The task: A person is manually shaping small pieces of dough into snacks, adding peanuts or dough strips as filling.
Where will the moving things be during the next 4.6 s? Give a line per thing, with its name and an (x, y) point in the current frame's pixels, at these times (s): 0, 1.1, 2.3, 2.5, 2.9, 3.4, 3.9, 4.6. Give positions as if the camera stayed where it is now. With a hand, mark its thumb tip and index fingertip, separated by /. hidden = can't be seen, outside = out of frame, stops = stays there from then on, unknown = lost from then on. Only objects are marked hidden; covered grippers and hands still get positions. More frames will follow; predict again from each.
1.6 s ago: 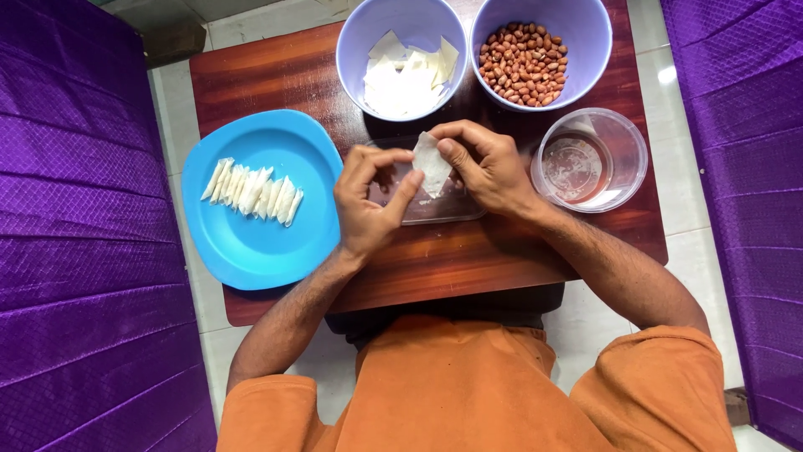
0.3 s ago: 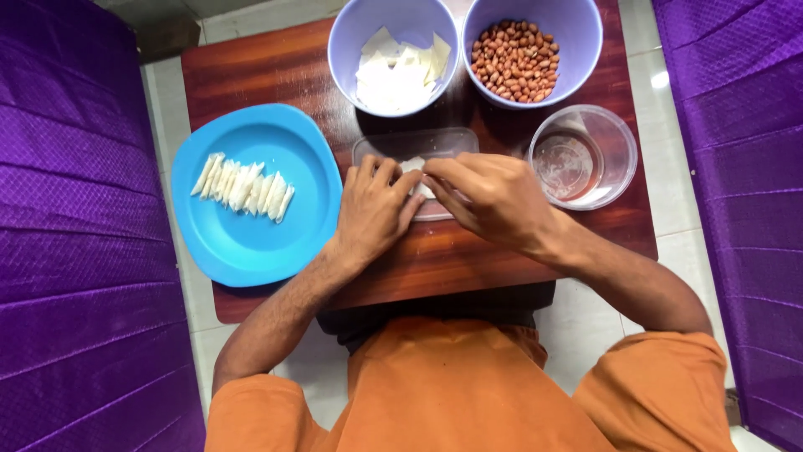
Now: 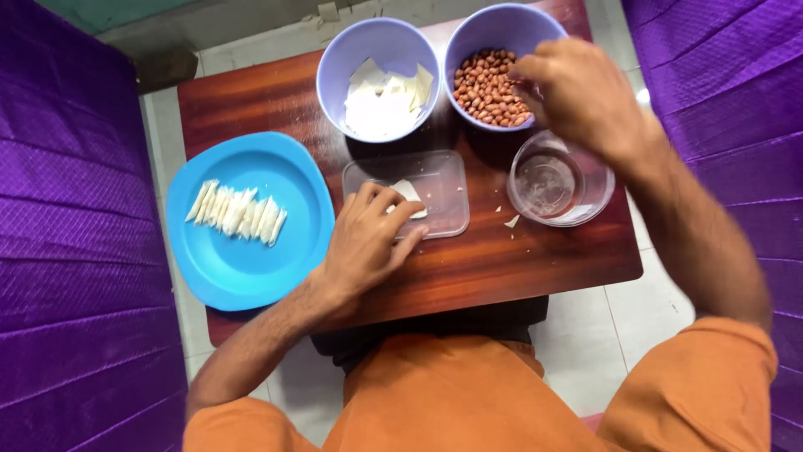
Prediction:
pinch of peanut filling: hidden (498, 99) (422, 221) hidden hidden hidden hidden hidden
left hand: (421, 226)/(419, 207) (483, 98)/(477, 94) (400, 216)/(398, 209) stops
right hand: (521, 86)/(513, 72) (521, 91)/(519, 95) (424, 219)/(420, 215) (418, 214)/(417, 211) (411, 216)/(412, 210) (417, 217)/(414, 209) (415, 213)/(418, 210) (410, 215)/(415, 212)

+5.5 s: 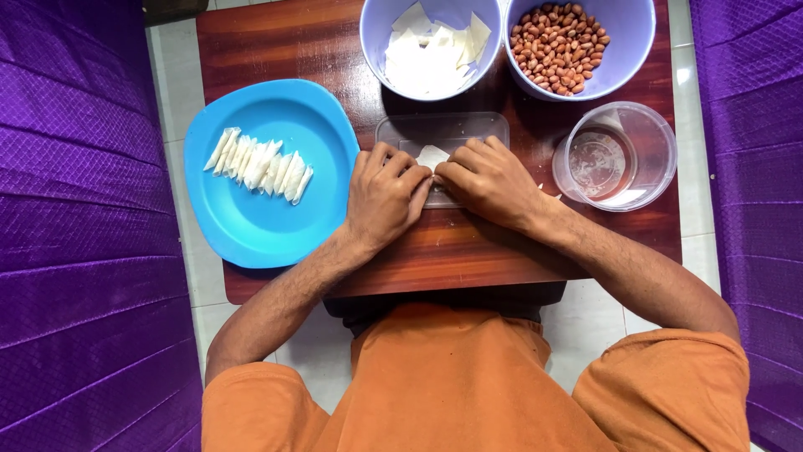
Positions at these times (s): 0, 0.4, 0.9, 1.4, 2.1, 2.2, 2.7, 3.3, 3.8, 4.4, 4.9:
right hand: (440, 172)/(442, 170) (439, 172)/(441, 168) (437, 172)/(439, 168) (440, 171)/(443, 169) (435, 172)/(435, 167) (435, 171)/(436, 166) (435, 173)/(433, 167) (436, 176)/(436, 169) (437, 180)/(435, 171) (437, 189)/(439, 179) (437, 191)/(438, 180)

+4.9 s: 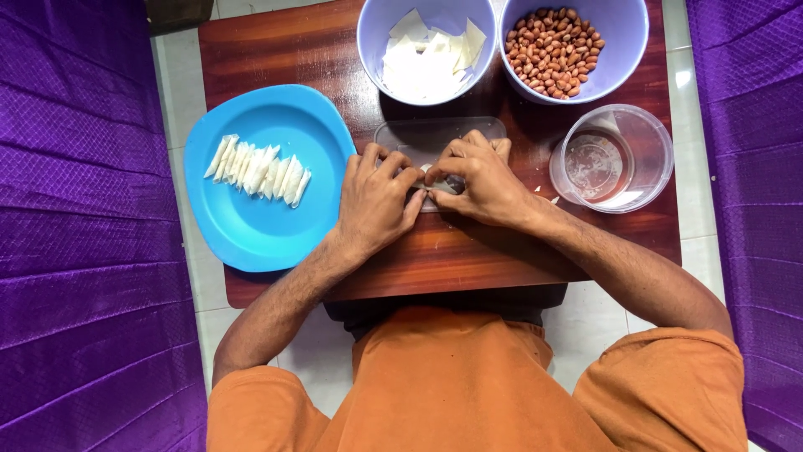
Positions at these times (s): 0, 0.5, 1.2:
right hand: (434, 194)/(435, 183) (438, 181)/(432, 172) (435, 170)/(435, 163)

